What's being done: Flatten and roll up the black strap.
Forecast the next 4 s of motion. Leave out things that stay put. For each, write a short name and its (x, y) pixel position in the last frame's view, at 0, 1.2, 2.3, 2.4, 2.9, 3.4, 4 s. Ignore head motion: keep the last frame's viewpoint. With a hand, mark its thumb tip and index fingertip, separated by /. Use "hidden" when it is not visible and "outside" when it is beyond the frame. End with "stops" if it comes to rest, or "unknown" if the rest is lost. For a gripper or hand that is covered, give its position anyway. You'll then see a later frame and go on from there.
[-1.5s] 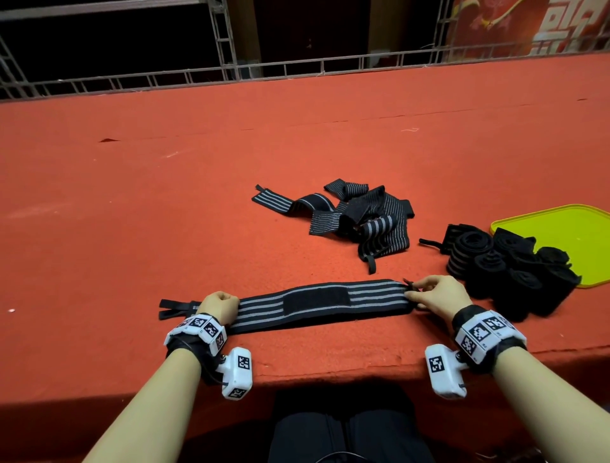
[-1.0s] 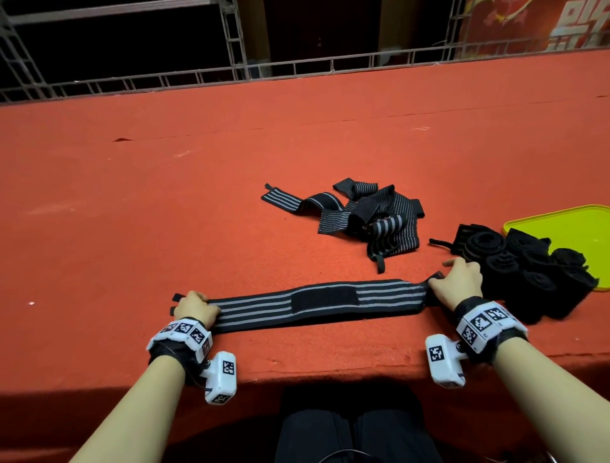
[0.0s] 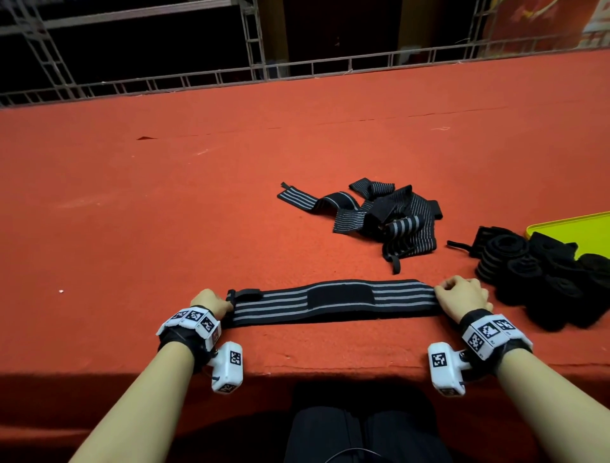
black strap with grey stripes: (335, 299) (342, 296) (329, 300) (320, 301) (311, 303) (322, 303) (339, 301)
left hand: (230, 306)/(224, 314) (255, 304)/(242, 302) (260, 299)/(247, 297) (260, 299)/(247, 294) (264, 299)/(250, 293) (267, 293)/(259, 288) (295, 286)/(281, 293)
right hand: (440, 289)/(440, 292) (440, 289)/(440, 292) (327, 301)/(313, 301) (327, 307)/(312, 308) (317, 310)/(304, 308) (330, 301)/(324, 300) (356, 300)/(362, 287)

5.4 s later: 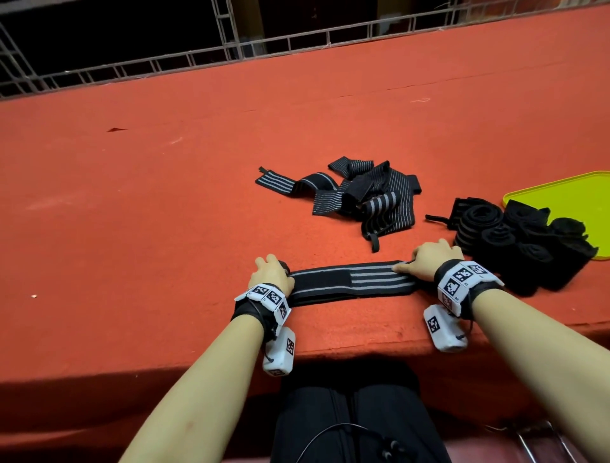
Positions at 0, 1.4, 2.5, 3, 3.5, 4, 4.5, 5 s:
black strap with grey stripes: (338, 282) (326, 283) (335, 280) (352, 280) (339, 280) (344, 280) (367, 281) (379, 275)
left hand: (289, 278)/(273, 268) (308, 267)/(294, 261) (321, 275)/(296, 259) (337, 264)/(310, 259) (335, 269)/(318, 276) (332, 265)/(316, 256) (363, 264)/(336, 249) (366, 267)/(342, 248)
right hand: (392, 265)/(417, 270) (337, 292)/(325, 281) (347, 287)/(344, 284) (369, 281)/(359, 281) (373, 285)/(358, 282) (368, 283)/(344, 274) (382, 274)/(366, 267) (398, 270)/(395, 257)

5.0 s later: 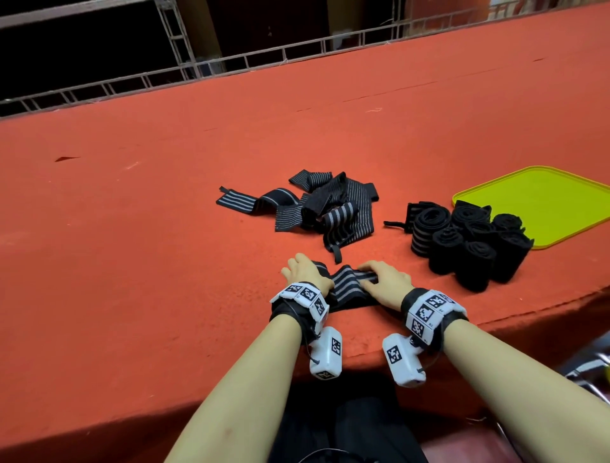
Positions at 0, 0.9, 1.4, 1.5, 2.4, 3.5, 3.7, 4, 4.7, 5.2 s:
black strap with grey stripes: (343, 287) (356, 288) (360, 290) (360, 290) (365, 286) (391, 277) (403, 284) (398, 281) (403, 278) (400, 273)
left hand: (330, 281)/(305, 263) (336, 282)/(325, 263) (341, 271)/(327, 263) (339, 264)/(333, 264) (362, 277)/(339, 259) (397, 276)/(361, 258) (406, 263)/(377, 244) (410, 276)/(378, 269) (420, 264)/(385, 272) (407, 256)/(390, 270)
right hand: (361, 280)/(358, 267) (368, 278)/(379, 270) (381, 273)/(391, 275) (381, 272)/(390, 274) (385, 277)/(385, 275) (425, 277)/(412, 276) (424, 278)/(415, 276) (429, 279)/(419, 275) (425, 266)/(420, 273) (405, 257)/(412, 260)

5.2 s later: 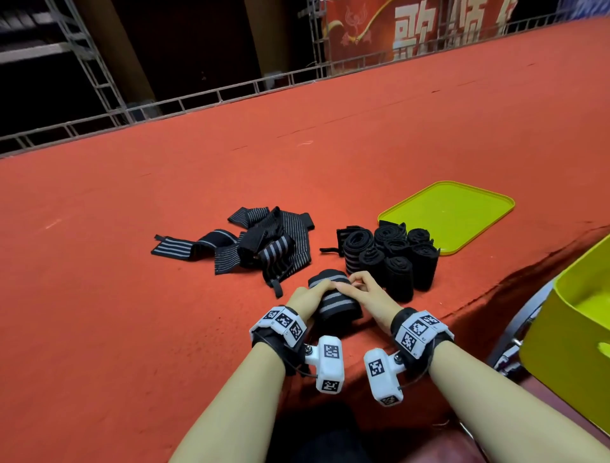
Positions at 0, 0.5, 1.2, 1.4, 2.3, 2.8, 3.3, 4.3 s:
black strap with grey stripes: (335, 299) (336, 302) (331, 297) (331, 287) (336, 272) (336, 267) (341, 270) (343, 273)
left hand: (336, 282)/(326, 297) (336, 287)/(334, 295) (341, 295)/(333, 288) (335, 293)/(330, 282) (351, 281)/(334, 264) (344, 280)/(338, 256) (351, 282)/(336, 257) (345, 254)/(337, 267)
right hand: (336, 282)/(345, 284) (351, 296)/(344, 297) (345, 292)/(346, 292) (345, 280)/(344, 280) (334, 298)/(340, 270) (341, 299)/(347, 311) (343, 300)/(347, 312) (338, 297)/(349, 313)

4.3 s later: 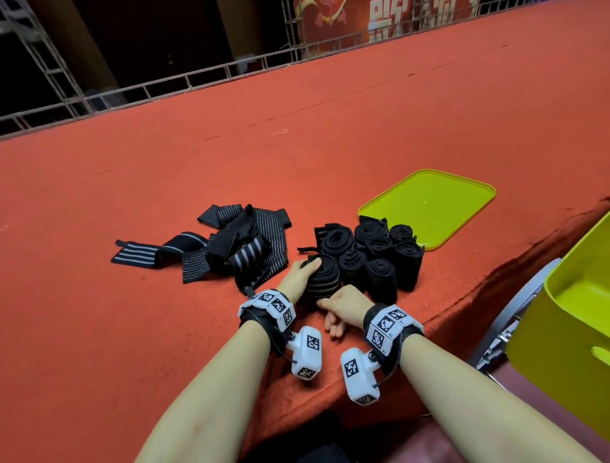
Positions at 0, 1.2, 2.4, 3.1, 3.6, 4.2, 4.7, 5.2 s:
black strap with grey stripes: (248, 254) (243, 256) (191, 324) (190, 342) (155, 362) (129, 370) (168, 384) (187, 376)
left hand: (324, 256)/(317, 269) (228, 280)/(231, 273) (162, 313)/(172, 320) (170, 352)/(174, 343) (142, 359)/(144, 359) (74, 381)/(34, 408) (195, 336)/(189, 337) (198, 334)/(199, 332)
right hand: (319, 303)/(330, 322) (241, 258)/(257, 246) (216, 306)/(223, 281) (221, 284)/(218, 279) (177, 295)/(180, 306) (216, 323)/(214, 319) (191, 355)/(182, 351) (221, 296)/(223, 302)

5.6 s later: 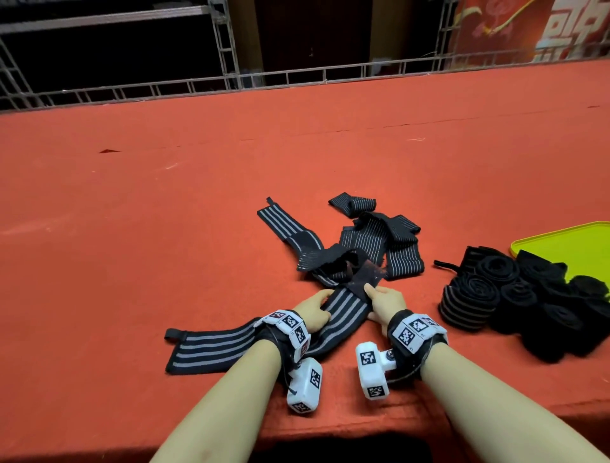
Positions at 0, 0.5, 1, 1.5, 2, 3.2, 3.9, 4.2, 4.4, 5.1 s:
black strap with grey stripes: (315, 336) (274, 331) (297, 340) (288, 337) (296, 334) (297, 343) stops
black strap with grey stripes: (302, 242) (302, 242) (302, 242) (302, 242) (302, 242) (302, 242) (295, 239) (293, 239) (263, 240) (256, 221)
black strap with thin pinstripes: (327, 258) (327, 258) (327, 258) (327, 258) (327, 258) (331, 259) (336, 254) (360, 259) (361, 251) (358, 253)
left hand: (327, 313)/(333, 291) (343, 304)/(355, 281) (309, 310)/(299, 312) (257, 302)/(261, 307) (220, 344)/(198, 338) (302, 255)/(299, 248) (281, 242)/(279, 238) (272, 238)/(267, 231) (244, 237)/(240, 233) (246, 226)/(242, 219)
right hand: (363, 285)/(359, 292) (364, 282)/(360, 283) (374, 293)/(371, 292) (395, 318)/(391, 312) (417, 320)/(414, 319) (331, 262)/(329, 269) (347, 270)/(356, 255) (359, 269)/(371, 248) (357, 271)/(365, 250) (353, 270)/(356, 252)

